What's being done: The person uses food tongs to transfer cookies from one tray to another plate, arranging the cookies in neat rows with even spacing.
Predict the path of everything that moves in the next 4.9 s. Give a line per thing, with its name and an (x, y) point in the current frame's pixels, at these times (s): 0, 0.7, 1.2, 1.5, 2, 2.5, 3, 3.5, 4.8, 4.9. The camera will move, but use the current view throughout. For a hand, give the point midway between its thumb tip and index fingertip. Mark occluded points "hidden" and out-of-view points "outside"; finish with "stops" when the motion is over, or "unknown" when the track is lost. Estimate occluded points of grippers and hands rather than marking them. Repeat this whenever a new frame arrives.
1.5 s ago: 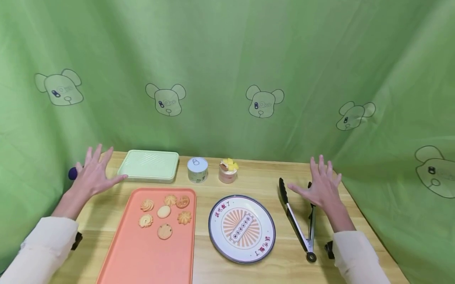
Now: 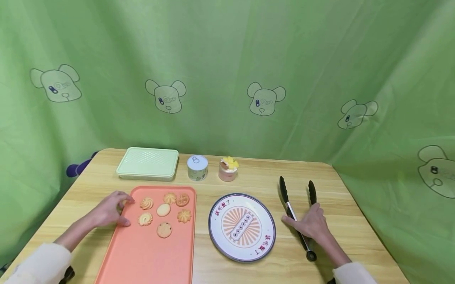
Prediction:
metal tongs with black tips: (300, 219) (301, 211) (295, 195) (283, 190) (255, 193) (233, 201) (220, 211) (216, 212) (245, 205) (251, 206)
golden star-shaped cookie: (184, 216) (184, 216) (184, 216) (184, 216) (184, 216) (184, 216) (184, 216) (184, 216) (210, 200) (216, 201)
right hand: (310, 210) (313, 204) (305, 190) (292, 186) (265, 189) (243, 198) (230, 210) (225, 212) (252, 204) (257, 205)

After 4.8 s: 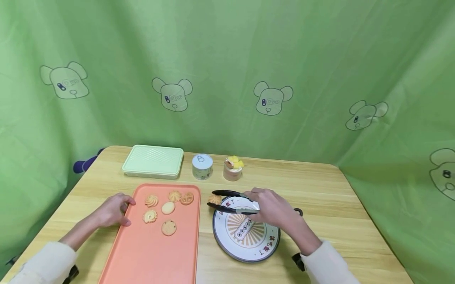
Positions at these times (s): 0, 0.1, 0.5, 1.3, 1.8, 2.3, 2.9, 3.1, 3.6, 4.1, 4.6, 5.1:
metal tongs with black tips: (250, 205) (255, 206) (269, 211) (265, 209) (241, 200) (222, 199) (217, 200) (217, 200) (229, 197) (252, 199) (279, 207) (287, 216)
golden star-shaped cookie: (215, 200) (221, 200) (235, 204) (238, 208) stops
brown round patterned cookie: (187, 198) (187, 198) (187, 198) (187, 198) (187, 198) (187, 198) (187, 198) (186, 198) (195, 195) (217, 194) (242, 198) (251, 208)
right hand: (257, 205) (262, 205) (277, 210) (272, 208) (249, 200) (231, 199) (225, 201) (226, 201) (236, 198) (259, 199) (285, 206) (294, 215)

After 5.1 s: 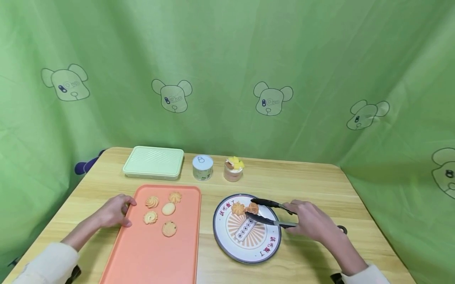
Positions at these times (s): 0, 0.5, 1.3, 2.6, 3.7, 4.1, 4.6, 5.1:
metal tongs with black tips: (288, 217) (287, 215) (244, 194) (205, 197) (215, 196) (230, 197) (252, 206) (264, 219)
golden ridged flower cookie: (175, 197) (175, 197) (175, 197) (175, 197) (183, 194) (196, 195) (214, 201) (225, 213)
right hand: (295, 216) (292, 213) (251, 193) (216, 201) (224, 197) (238, 197) (257, 206) (271, 218)

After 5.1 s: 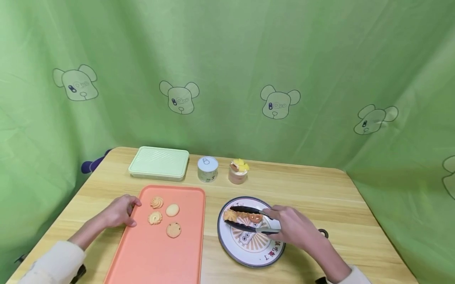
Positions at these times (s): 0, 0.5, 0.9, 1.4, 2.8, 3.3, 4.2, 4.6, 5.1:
metal tongs with black tips: (269, 222) (273, 229) (261, 217) (235, 206) (205, 208) (209, 206) (249, 213) (271, 222) (289, 233)
golden ridged flower cookie: (230, 215) (235, 223) stops
pale plain round cookie: (172, 210) (172, 210) (172, 210) (172, 210) (173, 208) (176, 206) (210, 207) (232, 213) (248, 221)
right hand: (276, 222) (280, 228) (268, 216) (243, 206) (214, 210) (218, 207) (256, 214) (278, 221) (296, 232)

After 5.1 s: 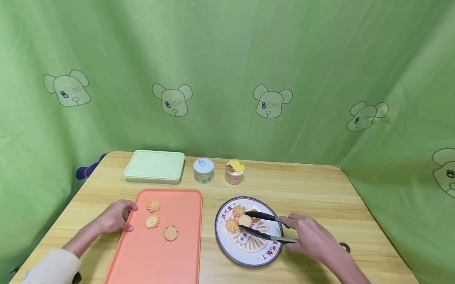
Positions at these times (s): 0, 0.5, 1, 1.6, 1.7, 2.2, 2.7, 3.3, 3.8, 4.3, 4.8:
metal tongs with black tips: (285, 231) (287, 236) (282, 228) (247, 217) (240, 218) (214, 226) (207, 228) (208, 227) (221, 221) (247, 219) (275, 220)
round chocolate chip cookie: (171, 233) (171, 233) (171, 233) (171, 233) (171, 233) (171, 233) (171, 233) (172, 231) (184, 222) (209, 215) (235, 213)
right hand: (292, 230) (292, 234) (287, 228) (255, 217) (248, 218) (223, 225) (214, 229) (216, 229) (230, 222) (254, 219) (282, 220)

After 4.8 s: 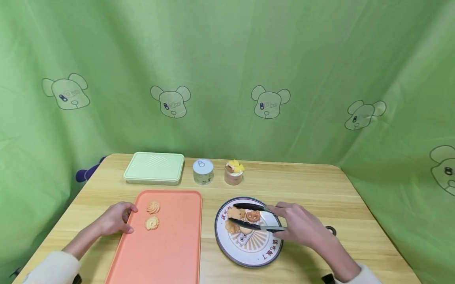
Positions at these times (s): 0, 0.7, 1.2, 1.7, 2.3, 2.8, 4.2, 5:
metal tongs with black tips: (274, 220) (301, 235) (301, 236) (291, 221) (247, 210) (211, 214) (185, 219) (199, 216)
round chocolate chip cookie: (235, 213) (261, 226) stops
pale swirl butter cookie: (152, 223) (152, 223) (152, 223) (152, 223) (152, 223) (152, 223) (152, 222) (165, 218)
right hand: (281, 219) (309, 235) (308, 237) (298, 221) (254, 210) (220, 215) (196, 221) (208, 217)

